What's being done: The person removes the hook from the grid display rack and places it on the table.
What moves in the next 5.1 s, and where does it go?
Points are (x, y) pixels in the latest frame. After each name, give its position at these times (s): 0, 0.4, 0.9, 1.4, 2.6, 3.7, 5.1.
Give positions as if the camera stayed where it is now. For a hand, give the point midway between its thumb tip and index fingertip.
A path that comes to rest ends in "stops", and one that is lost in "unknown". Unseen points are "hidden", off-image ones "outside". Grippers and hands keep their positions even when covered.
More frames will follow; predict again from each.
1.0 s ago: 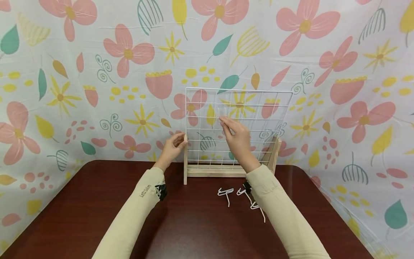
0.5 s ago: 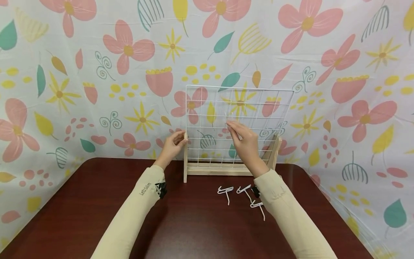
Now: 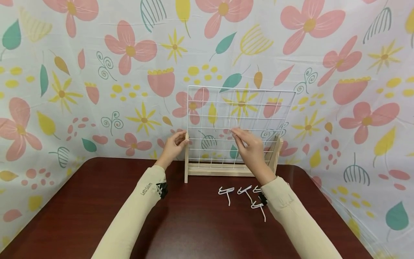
white wire hook: (234, 126) (235, 131) (238, 137) (240, 143) (243, 158) (240, 176) (238, 198)
right hand: (239, 132) (241, 139) (245, 145) (247, 152) (250, 170) (251, 185) (249, 207)

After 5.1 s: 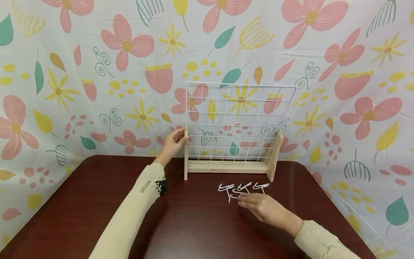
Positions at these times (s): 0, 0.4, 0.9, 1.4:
right hand: (249, 204) (249, 208) (250, 211) (249, 214)

